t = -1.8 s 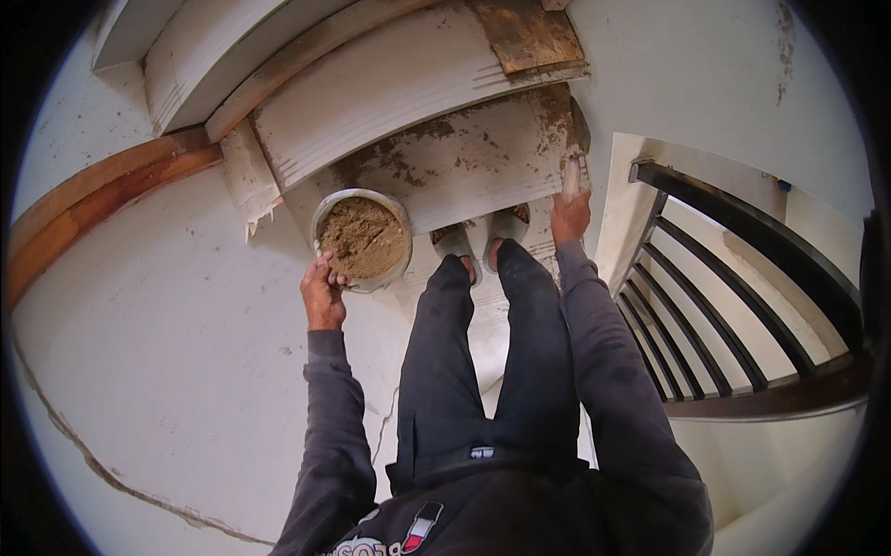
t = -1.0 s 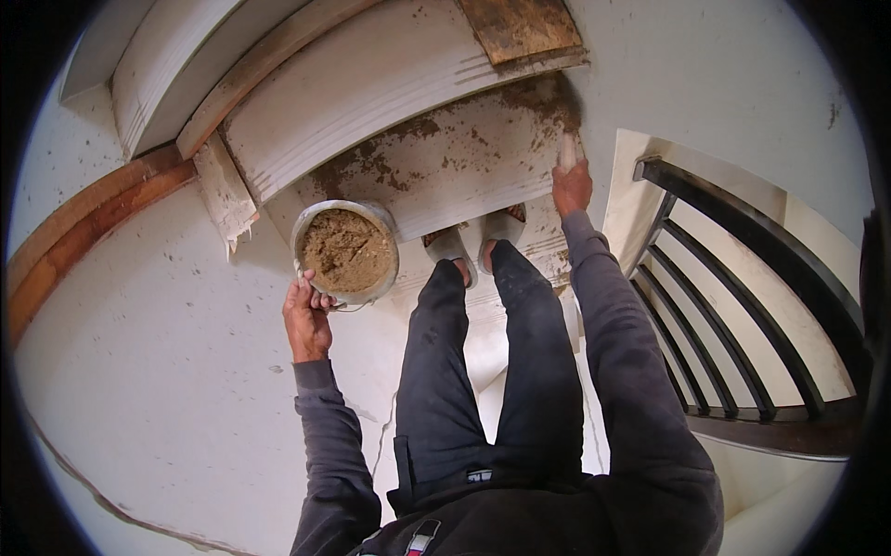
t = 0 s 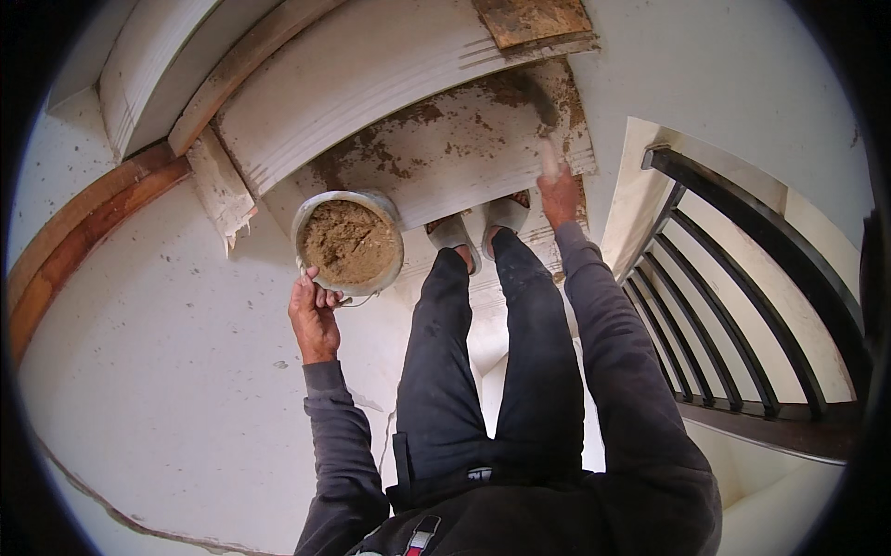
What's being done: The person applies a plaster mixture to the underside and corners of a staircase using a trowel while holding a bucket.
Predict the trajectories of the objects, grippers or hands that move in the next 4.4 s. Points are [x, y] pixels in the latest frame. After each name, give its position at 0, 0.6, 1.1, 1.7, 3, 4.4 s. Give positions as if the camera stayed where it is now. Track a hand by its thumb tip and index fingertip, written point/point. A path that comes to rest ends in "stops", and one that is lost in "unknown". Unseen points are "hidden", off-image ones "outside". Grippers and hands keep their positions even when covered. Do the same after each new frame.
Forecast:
grey bucket of plaster mix: [348, 243] [344, 244] [344, 249] [342, 289] [334, 308] [337, 330]
trowel with wooden handle: [543, 117] [502, 123] [513, 181] [817, 297] [842, 263] [842, 256]
left hand: [304, 278]/[316, 270] [302, 282]/[318, 277] [314, 276]/[323, 274] [307, 301]/[311, 303] [305, 324]/[312, 324] [307, 353]/[314, 351]
right hand: [540, 178]/[556, 169] [509, 182]/[526, 167] [536, 263]/[551, 232] unknown

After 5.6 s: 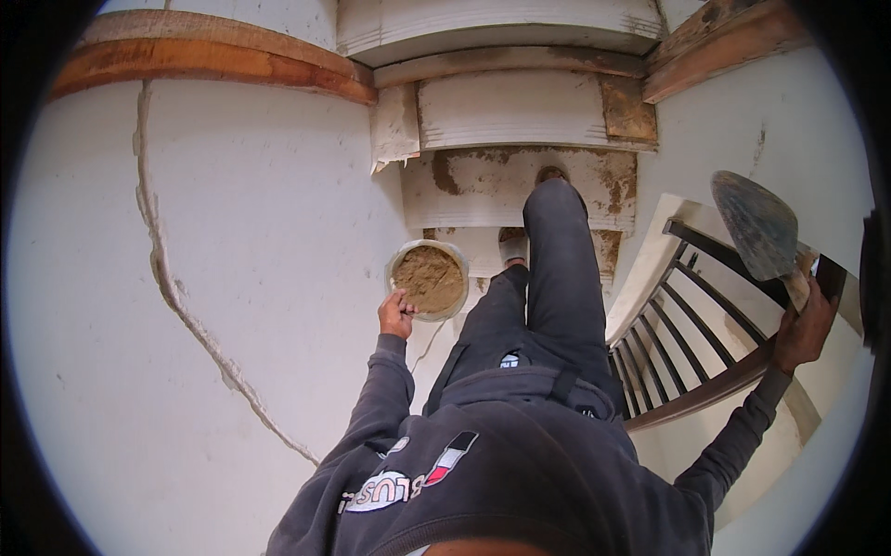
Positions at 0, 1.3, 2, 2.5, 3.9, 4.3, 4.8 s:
grey bucket of plaster mix: [427, 279] [424, 274] [437, 229] [483, 132] [508, 105] stops
trowel with wooden handle: [768, 238] [763, 239] [760, 222] [637, 111] [526, 116] [579, 58] [564, 86]
left hand: [398, 290]/[403, 290] [394, 280]/[397, 280] [400, 228]/[406, 229] [448, 122]/[458, 123] [465, 95]/[476, 99] stops
right hand: [802, 301]/[814, 274] [801, 305]/[813, 276] [791, 296]/[808, 266] [652, 211]/[652, 189] [560, 136]/[556, 132] [624, 97]/[611, 90] [601, 136]/[597, 113]

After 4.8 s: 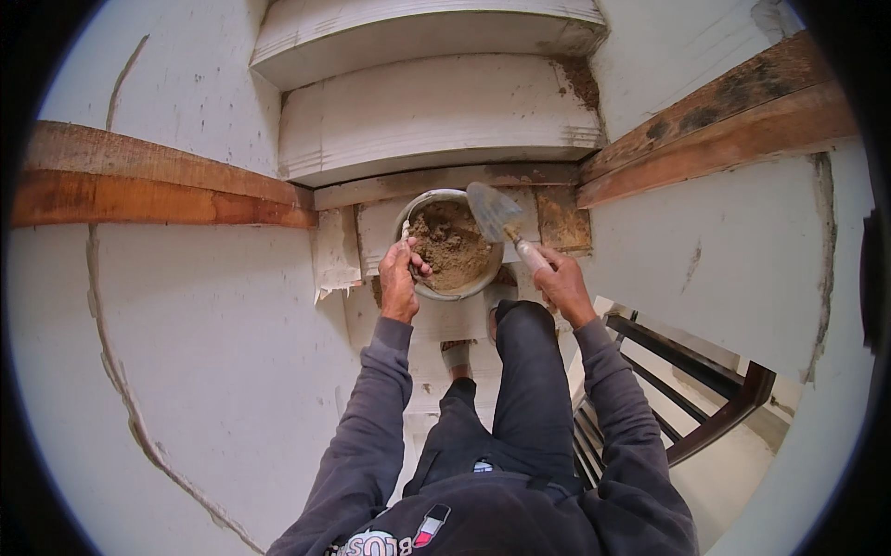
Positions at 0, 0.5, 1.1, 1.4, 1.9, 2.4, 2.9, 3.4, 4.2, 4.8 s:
trowel with wooden handle: [503, 222] [475, 237] [461, 257] [475, 244] [476, 152] [483, 157] [464, 220] [455, 249] [538, 168] [567, 133]
right hand: [538, 273]/[534, 246] [506, 273]/[498, 246] [493, 274]/[486, 267] [524, 275]/[508, 258] [520, 182]/[506, 158] [528, 225]/[516, 209] [510, 250]/[498, 227] [487, 258]/[482, 246] [573, 219]/[561, 203] [587, 172]/[565, 167]

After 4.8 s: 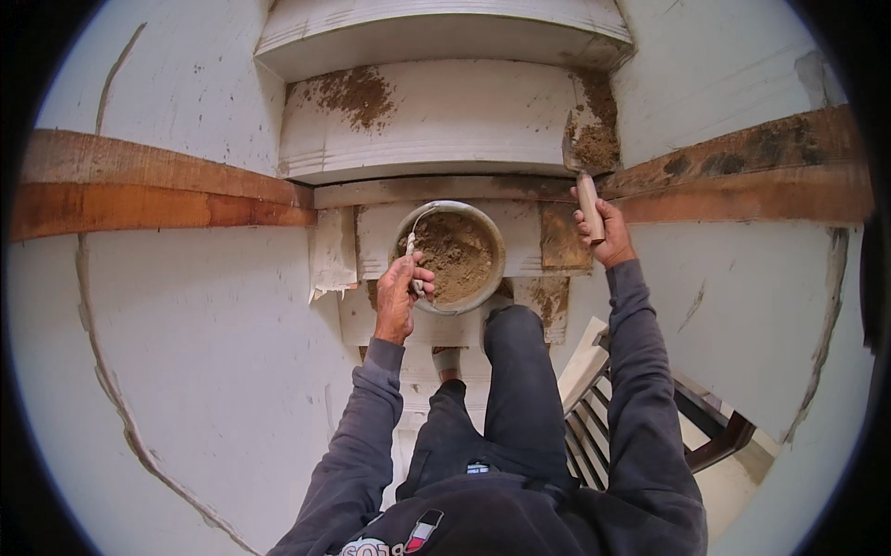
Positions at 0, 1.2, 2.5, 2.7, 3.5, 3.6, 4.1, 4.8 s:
trowel with wooden handle: [582, 156] [577, 172] [519, 118] [554, 143] [535, 126] [502, 124] [594, 110] [587, 94]
right hand: [598, 199]/[576, 190] [581, 214]/[576, 205] [552, 163]/[548, 131] [577, 195]/[575, 159] [544, 173]/[551, 143] [524, 169]/[523, 139] [596, 144]/[609, 130] [589, 120]/[594, 122]

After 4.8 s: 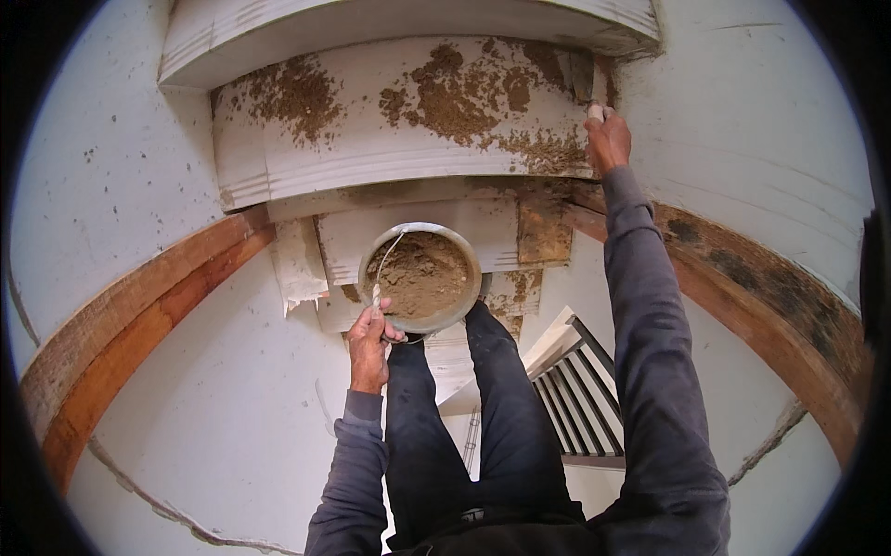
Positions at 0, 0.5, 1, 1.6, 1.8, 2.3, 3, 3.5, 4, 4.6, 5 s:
trowel with wooden handle: [586, 83] [504, 85] [579, 96] [599, 122] [595, 159] [577, 168] [600, 186] [595, 182] [594, 148] [599, 150] [601, 123]
right hand: [586, 118]/[591, 116] [528, 133]/[530, 105] [570, 133]/[583, 118] [590, 163]/[598, 152] [584, 191]/[588, 181] [558, 229]/[560, 220] [557, 215]/[579, 213] [544, 191]/[553, 198] [567, 184]/[572, 185] [563, 175]/[570, 180] [573, 149]/[580, 156]

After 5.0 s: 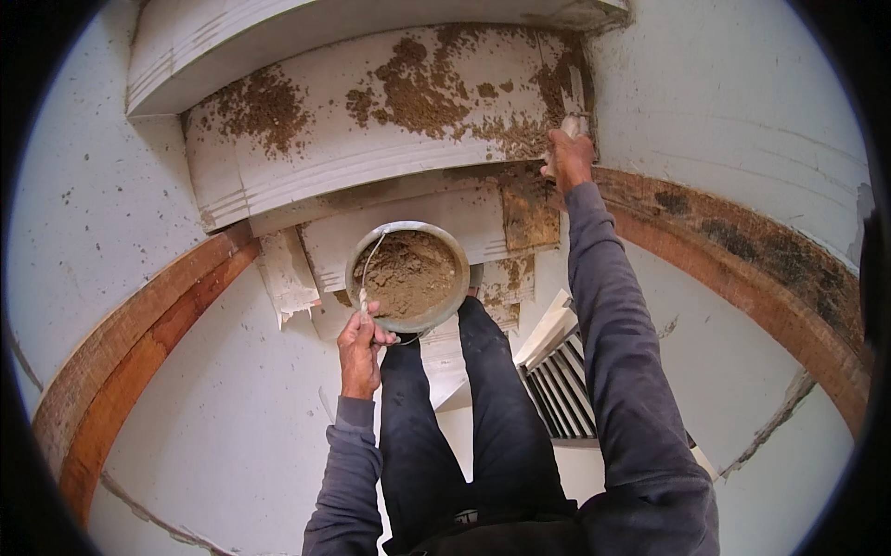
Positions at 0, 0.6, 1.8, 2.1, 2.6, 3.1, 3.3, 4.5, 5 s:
trowel with wooden handle: [578, 100] [581, 76] [350, 120] [433, 72] [507, 65] [279, 150] [300, 118] [364, 140] [569, 157]
left hand: [370, 316]/[379, 305] [368, 316]/[378, 307] [376, 315]/[386, 306] [375, 315]/[386, 305] [376, 315]/[387, 304] [379, 314]/[390, 303] [380, 314]/[390, 303] [389, 312]/[403, 304] [388, 310]/[402, 303]
right hand: [552, 129]/[560, 136] [556, 105]/[565, 112] [364, 184]/[380, 164] [429, 130]/[442, 119] [494, 116]/[516, 90] [323, 196]/[315, 156] [324, 168]/[327, 139] [398, 202]/[398, 162] [539, 209]/[562, 184]

